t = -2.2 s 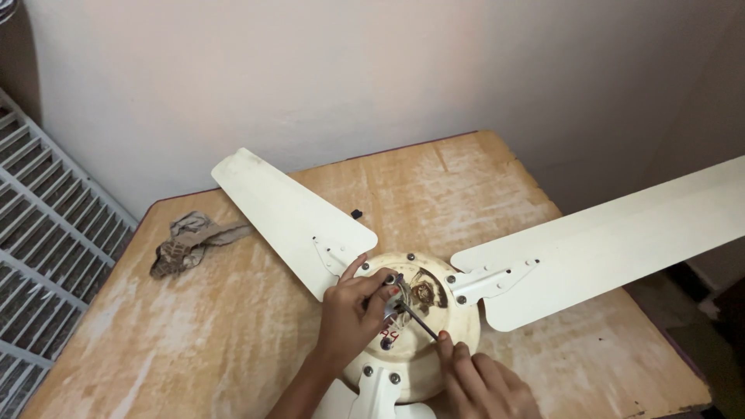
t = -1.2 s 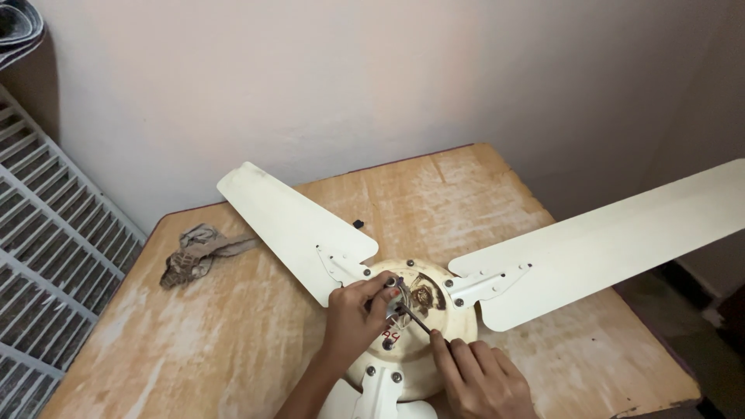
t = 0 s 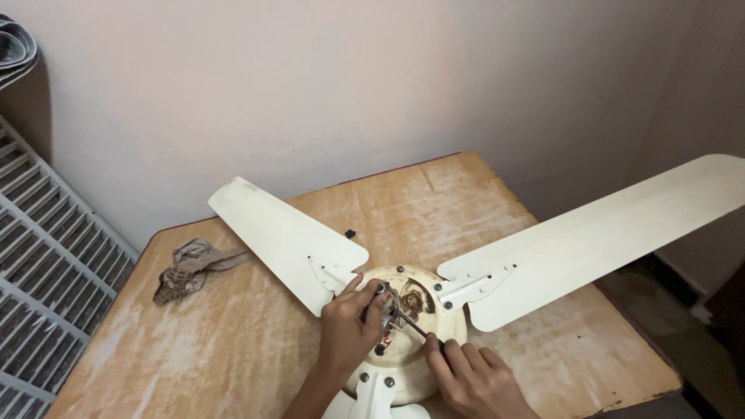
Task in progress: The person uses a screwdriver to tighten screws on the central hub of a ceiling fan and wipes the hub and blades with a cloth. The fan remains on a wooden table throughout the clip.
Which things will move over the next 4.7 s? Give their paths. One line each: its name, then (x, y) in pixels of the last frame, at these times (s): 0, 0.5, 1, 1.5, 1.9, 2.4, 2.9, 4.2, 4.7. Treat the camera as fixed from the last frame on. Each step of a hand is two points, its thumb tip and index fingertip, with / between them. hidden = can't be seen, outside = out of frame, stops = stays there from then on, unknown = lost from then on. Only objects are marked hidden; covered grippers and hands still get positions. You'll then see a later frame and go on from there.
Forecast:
black-handled screwdriver: (428, 339) (429, 340) (433, 334) (425, 345) (427, 345) (419, 349) (419, 349) (426, 349) (317, 331)
left hand: (377, 297)/(377, 284) (376, 296)/(375, 280) (376, 297)/(373, 281) (376, 296)/(377, 281) (381, 298)/(379, 285) (381, 292)/(377, 279) (381, 293)/(374, 281) (373, 301)/(374, 291) (269, 289)/(268, 273)
right hand: (449, 361)/(438, 333) (456, 369)/(437, 336) (460, 359)/(440, 332) (450, 376)/(432, 341) (448, 377)/(433, 341) (437, 368)/(421, 347) (435, 377)/(423, 344) (442, 376)/(432, 349) (321, 345)/(332, 337)

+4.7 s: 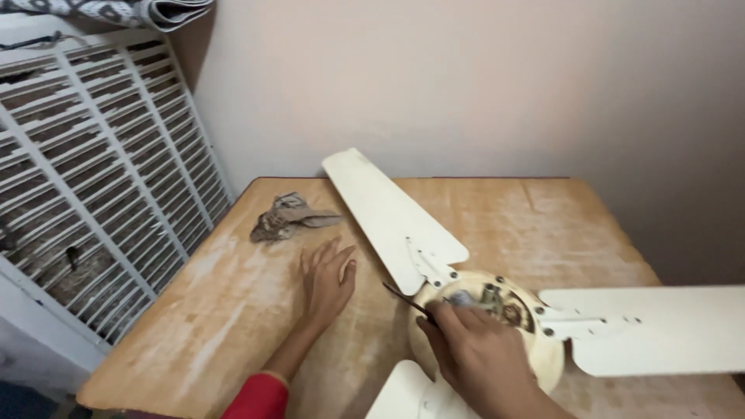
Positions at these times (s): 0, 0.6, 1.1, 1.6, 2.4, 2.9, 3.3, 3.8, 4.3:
black-handled screwdriver: (424, 311) (329, 280) (339, 283) (357, 302) stops
dirty brown cloth: (285, 218) (266, 223) (267, 233) (325, 215) (491, 240) (621, 241) (572, 254) (476, 279) (500, 328)
cream three-blade ceiling fan: (487, 331) (487, 331) (487, 331) (487, 331) (487, 331) (487, 331) (487, 331) (469, 319) (471, 322)
left hand: (352, 263)/(352, 248) (293, 255)/(285, 241) (277, 260)/(277, 251) (307, 236)/(307, 232) (455, 269)/(457, 247) (536, 276)/(541, 231) (519, 296)/(510, 244) (474, 308)/(463, 274) (473, 314)/(463, 281)
right hand: (425, 325)/(437, 320) (346, 307)/(338, 286) (345, 311)/(341, 299) (310, 287)/(333, 207) (504, 226)/(497, 206) (583, 246)/(601, 216) (564, 247)/(546, 255) (485, 300)/(477, 276) (491, 342)/(489, 305)

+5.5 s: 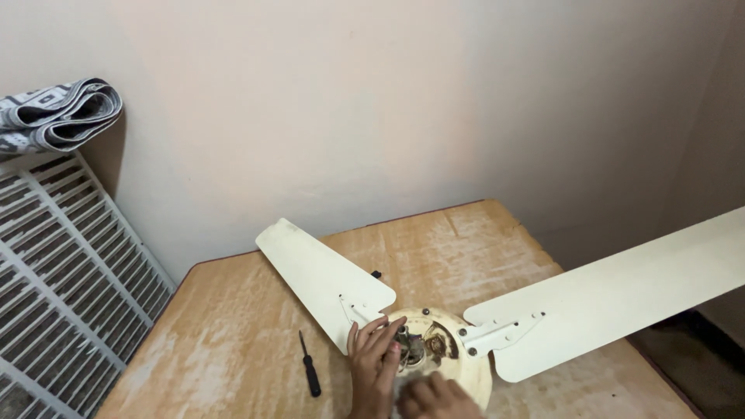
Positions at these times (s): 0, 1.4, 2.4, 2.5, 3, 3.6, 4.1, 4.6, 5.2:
dirty brown cloth: (406, 390) (434, 345) (444, 359) (440, 351) (427, 325) (397, 315) (409, 319) (432, 349) (419, 329)
left hand: (396, 341)/(401, 321) (407, 354)/(403, 322) (407, 362)/(405, 318) (405, 359)/(402, 316) (407, 362)/(406, 322) (413, 371)/(400, 321) (401, 367)/(403, 323) (405, 366)/(404, 328) (409, 369)/(408, 329)
right hand: (412, 408)/(407, 395) (435, 360)/(436, 345) (447, 393)/(430, 353) (449, 375)/(432, 341) (434, 318)/(428, 308) (398, 311)/(391, 299) (420, 325)/(420, 313) (438, 391)/(432, 353) (430, 338)/(418, 329)

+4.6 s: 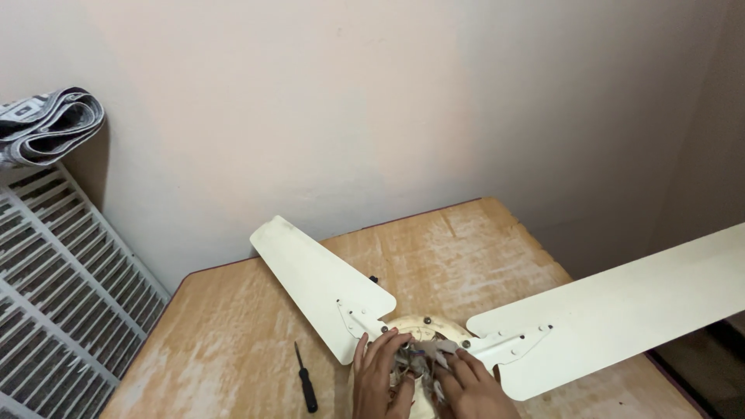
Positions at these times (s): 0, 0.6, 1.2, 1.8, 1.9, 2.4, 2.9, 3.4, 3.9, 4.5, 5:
dirty brown cloth: (436, 358) (422, 340) (413, 325) (449, 369) (444, 391) (357, 398) (378, 418) outside outside outside outside
cream three-blade ceiling fan: (420, 375) (423, 379) (425, 378) (425, 386) (423, 389) (425, 382) (420, 381) (418, 388) (413, 395) (418, 392) (424, 390)
left hand: (408, 379)/(406, 339) (412, 383)/(411, 341) (412, 380)/(404, 336) (408, 371)/(410, 334) (397, 368)/(399, 332) (337, 408)/(345, 397) outside/(351, 392) outside/(361, 390) outside/(362, 387) outside/(354, 385) outside/(374, 393)
right hand: (444, 402)/(436, 363) (433, 349)/(421, 339) (416, 328)/(419, 322) (450, 399)/(453, 367) (444, 415)/(443, 386) outside/(368, 407) outside outside outside outside/(377, 418) outside

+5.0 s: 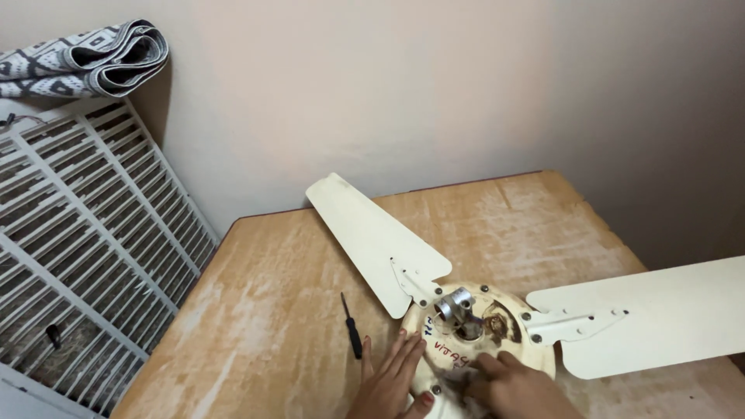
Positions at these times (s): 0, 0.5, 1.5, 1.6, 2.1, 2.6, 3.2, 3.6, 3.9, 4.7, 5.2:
dirty brown cloth: (461, 382) (454, 360) (482, 307) (486, 307) (465, 307) (534, 266) (512, 315) (535, 306) (488, 231) (382, 263) (410, 238)
cream three-blade ceiling fan: (477, 342) (484, 340) (479, 346) (477, 347) (475, 346) (477, 341) (479, 336) (474, 332) (474, 331) (467, 315) (467, 314)
left hand: (433, 394)/(415, 342) (443, 396)/(443, 359) (457, 323)/(445, 305) (457, 322)/(451, 303) (454, 321)/(455, 299) (477, 300)/(460, 291) (458, 306)/(466, 290) (433, 293)/(430, 275) (396, 304)/(377, 275) (416, 315)/(389, 282) (409, 316)/(388, 289)
right hand: (481, 403)/(475, 392) (464, 371)/(449, 336) (461, 298)/(468, 294) (458, 292)/(461, 290) (475, 324)/(454, 285) (533, 244)/(532, 233) (514, 330)/(496, 295) (552, 312)/(512, 297) (488, 225)/(490, 197) (399, 268)/(378, 267) (423, 246)/(405, 240)

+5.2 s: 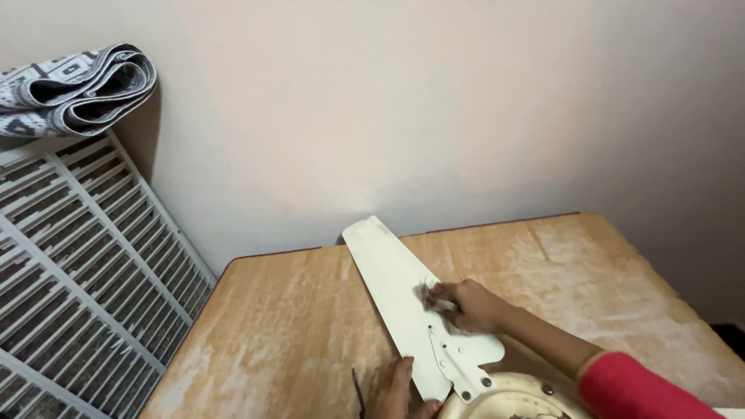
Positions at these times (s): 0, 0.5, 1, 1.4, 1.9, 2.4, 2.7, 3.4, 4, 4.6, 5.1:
dirty brown cloth: (435, 303) (424, 337) (401, 339) (421, 300) (514, 367) (529, 403) outside outside outside outside outside
cream three-blade ceiling fan: (512, 412) (509, 412) (508, 404) (506, 405) outside outside outside outside outside outside outside
left hand: (435, 402)/(407, 360) (433, 409)/(401, 350) (436, 401)/(395, 338) (431, 403)/(404, 353) (430, 396)/(407, 345) outside/(525, 412) outside/(514, 418) outside outside/(455, 416) outside/(449, 410) outside
right hand: (452, 315)/(429, 305) (438, 345)/(419, 345) (401, 341)/(387, 330) (417, 305)/(406, 297) (502, 371)/(482, 373) (511, 395)/(492, 393) (562, 416)/(542, 405) outside outside outside outside

